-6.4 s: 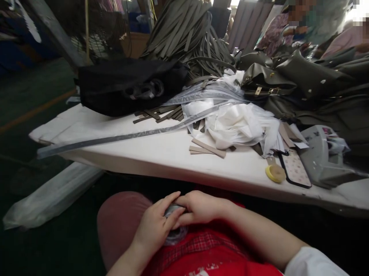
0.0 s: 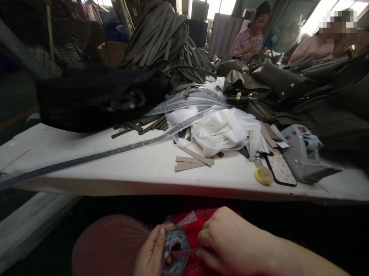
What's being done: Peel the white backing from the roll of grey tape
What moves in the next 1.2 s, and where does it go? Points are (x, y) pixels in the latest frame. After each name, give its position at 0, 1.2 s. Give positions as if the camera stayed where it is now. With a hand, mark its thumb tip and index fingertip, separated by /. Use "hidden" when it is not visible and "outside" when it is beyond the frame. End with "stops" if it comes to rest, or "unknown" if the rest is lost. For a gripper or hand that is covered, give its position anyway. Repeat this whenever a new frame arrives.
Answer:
roll of grey tape: (175, 250) (177, 269)
left hand: (164, 231)/(171, 230) (173, 242)/(173, 254)
right hand: (200, 254)/(211, 255) (173, 220)/(172, 224)

